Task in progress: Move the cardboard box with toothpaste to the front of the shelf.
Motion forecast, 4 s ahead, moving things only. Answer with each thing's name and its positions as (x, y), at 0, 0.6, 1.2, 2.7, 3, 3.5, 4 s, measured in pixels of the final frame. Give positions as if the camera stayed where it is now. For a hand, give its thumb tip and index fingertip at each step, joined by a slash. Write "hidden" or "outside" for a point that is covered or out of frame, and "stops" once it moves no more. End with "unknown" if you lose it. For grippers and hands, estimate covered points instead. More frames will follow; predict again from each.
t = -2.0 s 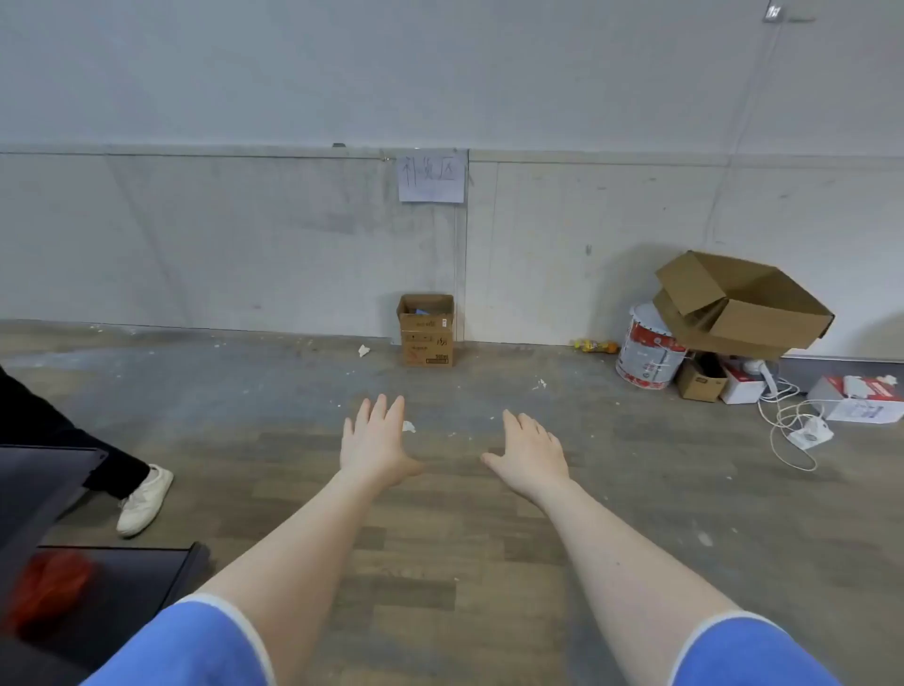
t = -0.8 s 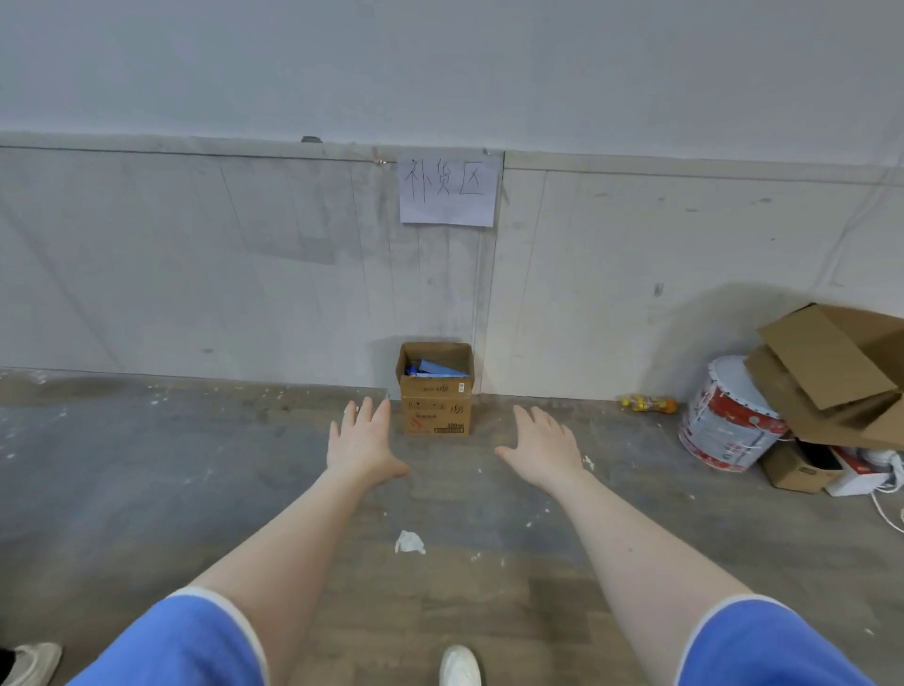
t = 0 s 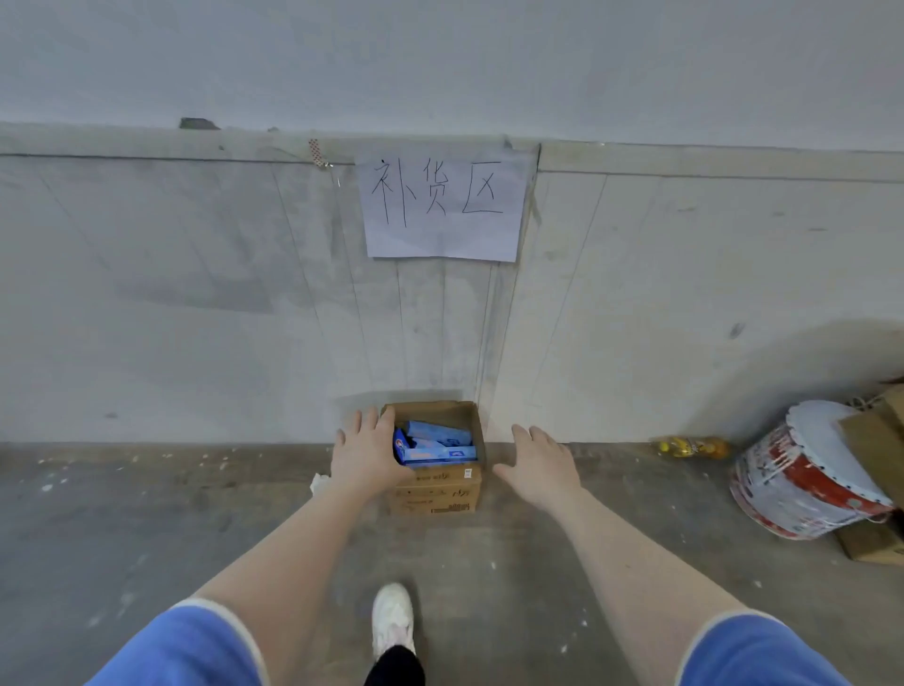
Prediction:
open brown cardboard box: (435, 455) (435, 455) (435, 455) (433, 459) (420, 453) (366, 415) (260, 395)
blue toothpaste box: hidden hidden (438, 436) (435, 438) (423, 428) (368, 389) hidden
blue toothpaste box: (439, 454) (439, 454) (439, 454) (434, 453) (421, 445) (369, 408) (260, 382)
pair of blue toothpaste boxes: hidden (436, 456) (436, 456) (435, 456) (424, 448) (378, 407) (270, 378)
blue toothpaste box: hidden (427, 418) (427, 418) (427, 423) (414, 411) (353, 371) (231, 351)
left hand: (417, 464)/(390, 401) (396, 384)/(380, 357) (398, 433)/(378, 408) (386, 433)/(383, 436) (368, 425)/(364, 428) (292, 401)/(289, 407) (157, 403)/(159, 407)
right hand: (495, 460)/(512, 424) (448, 388)/(466, 368) (470, 428)/(486, 404) (472, 443)/(474, 417) (464, 431)/(465, 406) (420, 372)/(409, 356) (309, 326)/(294, 319)

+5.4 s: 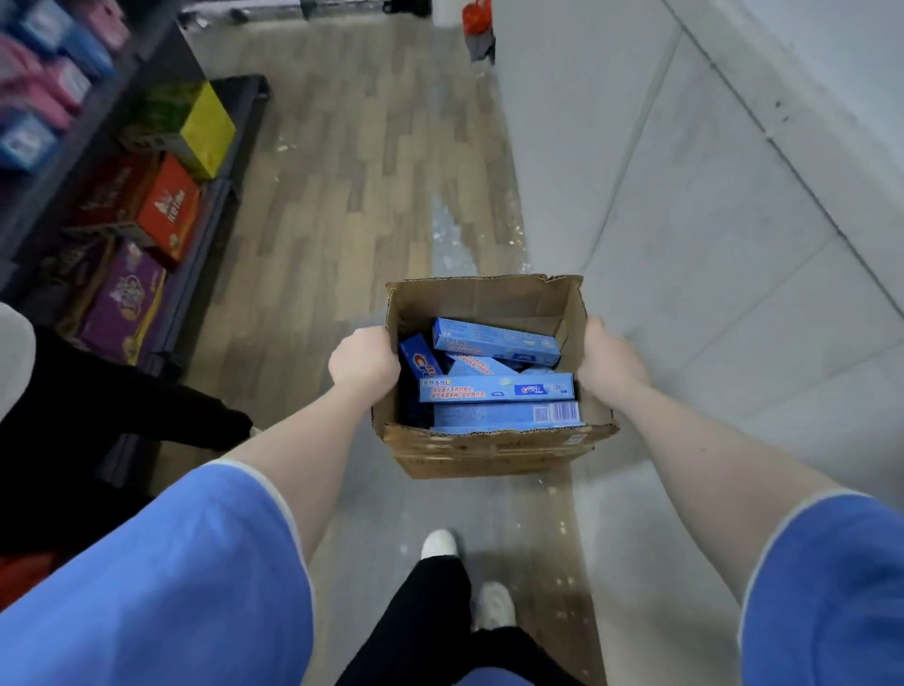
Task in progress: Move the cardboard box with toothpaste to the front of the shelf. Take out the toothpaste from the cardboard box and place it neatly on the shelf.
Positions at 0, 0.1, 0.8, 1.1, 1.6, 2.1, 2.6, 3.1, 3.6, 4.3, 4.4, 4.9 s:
open brown cardboard box: (490, 378) (482, 347) (377, 156) (354, 107) (328, 63) (279, 58) (221, 45) (196, 51) (200, 97) (222, 156) (223, 160) (221, 173)
blue toothpaste box: hidden hidden hidden hidden hidden hidden hidden (200, 50) (202, 95) (224, 154) (225, 158) (222, 171)
blue toothpaste box: (496, 388) (488, 355) (380, 158) (358, 106) (333, 58) (283, 54) (227, 39) (204, 44) (204, 91) (226, 150) (228, 155) (225, 167)
pair of blue toothpaste boxes: (506, 417) (498, 378) (387, 165) (366, 107) (342, 52) (291, 46) (236, 25) (211, 26) (210, 76) (231, 139) (232, 144) (229, 156)
blue toothpaste box: (483, 368) (476, 338) (373, 160) (350, 114) (325, 71) (278, 69) (221, 60) (198, 65) (200, 109) (222, 165) (223, 169) (220, 181)
left hand: (382, 353)/(386, 357) (379, 322)/(382, 326) (303, 150)/(304, 156) (286, 108)/(287, 112) (272, 69)/(270, 74) (232, 70)/(232, 74) (186, 60)/(185, 67) (175, 69)/(175, 75) (176, 115)/(178, 122) (204, 173)/(208, 180) (206, 178)/(209, 185) (206, 190)/(209, 196)
right hand: (600, 357)/(592, 340) (586, 323)/(578, 307) (442, 128)/(437, 118) (408, 73)/(401, 66) (368, 26)/(359, 21) (311, 29)/(302, 25) (241, 15)/(227, 12) (208, 21)/(191, 23) (213, 70)/(200, 71) (234, 132)/(223, 132) (234, 136)/(223, 136) (229, 149)/(220, 150)

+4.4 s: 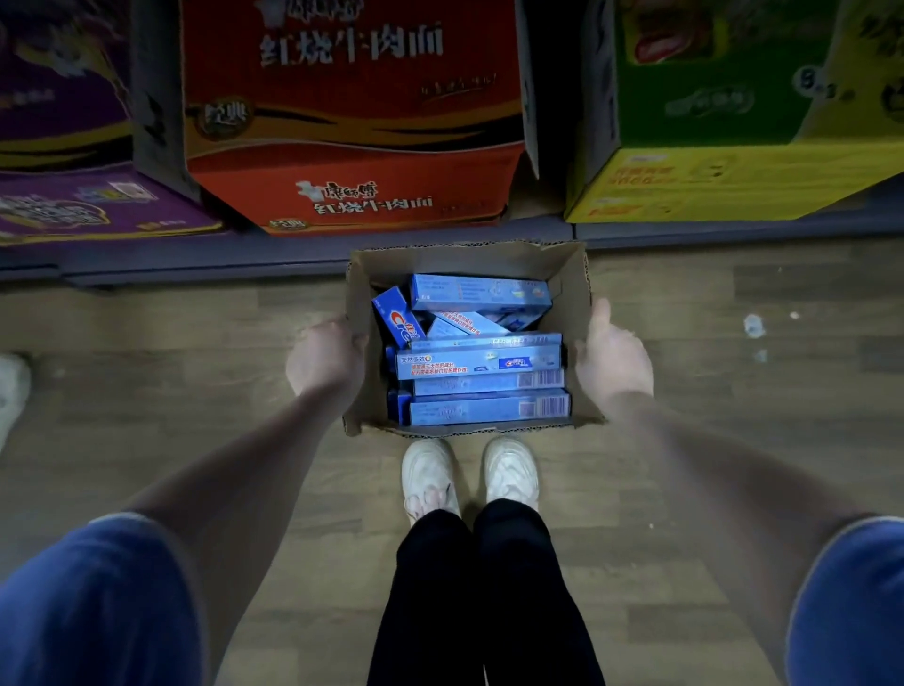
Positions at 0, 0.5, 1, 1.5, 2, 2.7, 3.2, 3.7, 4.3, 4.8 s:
open brown cardboard box: (470, 341) (463, 318) (465, 340) (463, 361) stops
blue toothpaste box: (484, 342) (477, 314) (478, 333) (476, 354) (466, 350) (466, 350) (464, 359) (463, 356) (461, 357) (450, 346)
blue toothpaste box: (479, 362) (471, 332) (473, 352) (471, 376) (463, 367) (463, 367) (469, 378) (467, 375) (466, 377) (462, 368)
pair of blue toothpaste boxes: (489, 397) (482, 365) (483, 383) (482, 406) stops
left hand: (355, 328)/(341, 337) (363, 307)/(354, 315) (356, 340)/(354, 335) (357, 364)/(350, 363) (409, 364)/(381, 295) (451, 403)/(440, 336) (461, 398)/(437, 339) (464, 401)/(445, 351) (454, 406)/(439, 348) (446, 393)/(414, 351)
right hand: (594, 347)/(598, 306) (571, 316)/(572, 283) (573, 340)/(573, 302) (574, 368)/(571, 325) (539, 353)/(533, 291) (515, 370)/(495, 332) (508, 380)/(483, 329) (505, 387)/(484, 337) (503, 388)/(485, 336) (495, 365)/(516, 338)

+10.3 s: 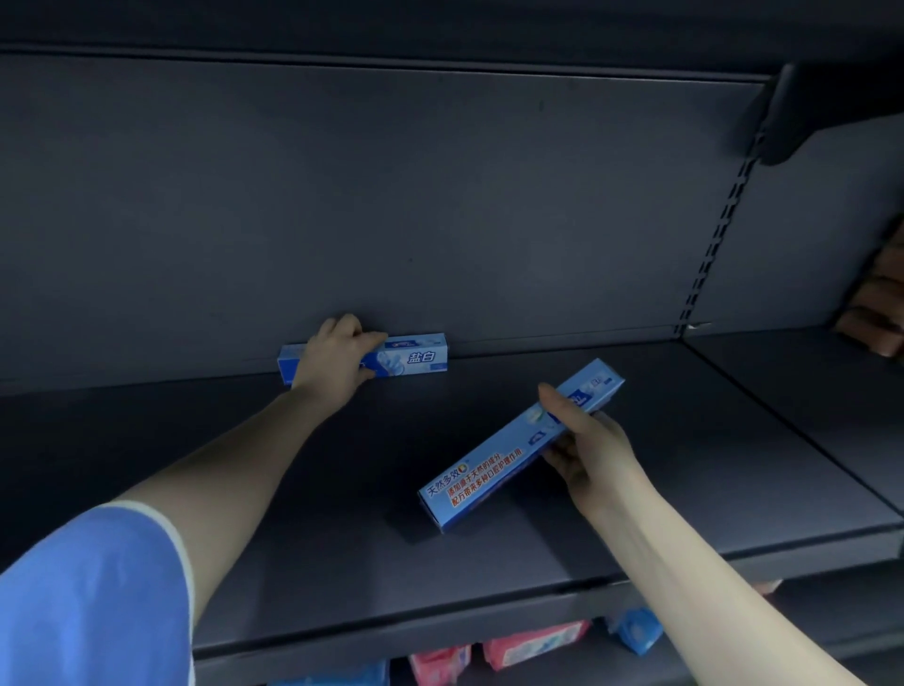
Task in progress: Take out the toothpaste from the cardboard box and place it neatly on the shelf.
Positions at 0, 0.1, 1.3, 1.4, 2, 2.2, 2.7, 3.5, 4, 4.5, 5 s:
blue toothpaste box: (521, 444) (520, 445) (385, 415) (375, 424) (367, 397) (371, 381) (369, 374) (370, 378) (370, 378) hidden hidden
left hand: (368, 367)/(379, 326) (372, 364)/(380, 325) (304, 445)/(322, 394) (295, 449)/(312, 399) (292, 415)/(283, 365) (301, 402)/(287, 357) (298, 392)/(282, 351) (366, 456)/(292, 399) outside/(522, 612) outside outside
right hand: (537, 391)/(546, 397) (536, 392)/(546, 398) (459, 416)/(459, 383) (450, 426)/(449, 399) (439, 394)/(442, 371) (443, 377)/(447, 356) (440, 379)/(439, 348) (494, 444)/(512, 397) outside/(673, 611) outside outside

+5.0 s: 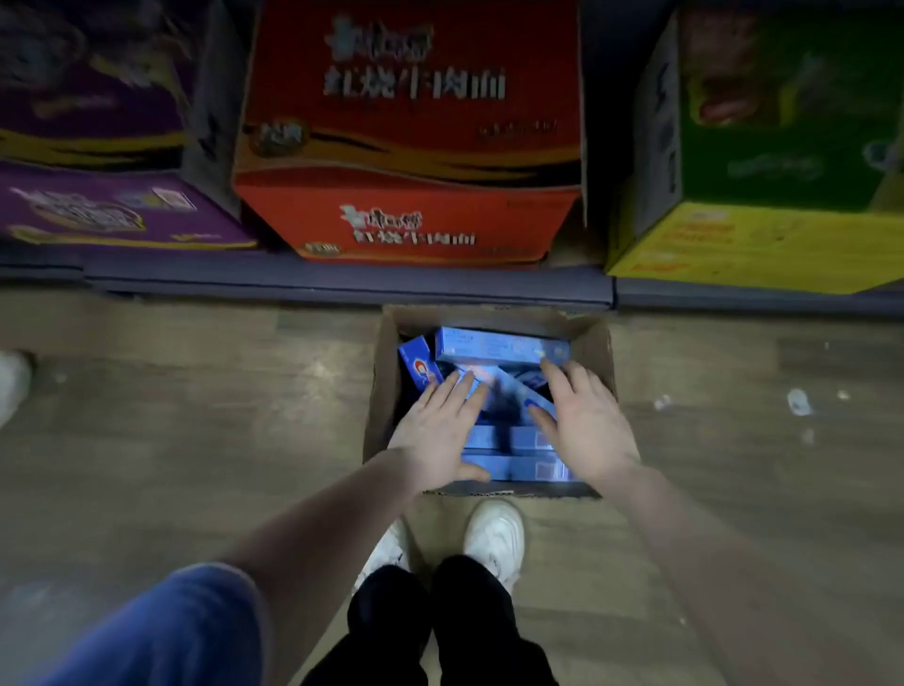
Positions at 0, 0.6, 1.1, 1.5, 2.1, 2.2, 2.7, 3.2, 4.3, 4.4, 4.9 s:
pair of blue toothpaste boxes: (504, 454) (504, 454) (507, 456) (507, 456) (502, 446) (501, 447) (486, 446) (477, 455) hidden hidden hidden
left hand: (494, 463)/(482, 372) (491, 482)/(500, 419) (492, 481)/(491, 436) (485, 479)/(514, 417) (473, 461)/(495, 409) (473, 462)/(494, 410) (447, 454)/(483, 409) (410, 467)/(463, 413) unknown
right hand: (534, 410)/(547, 365) (524, 405)/(537, 376) (511, 413)/(525, 386) (522, 410)/(531, 384) (508, 412)/(525, 390) (499, 414)/(520, 393) (518, 423)/(531, 403) (555, 440)/(545, 403) unknown

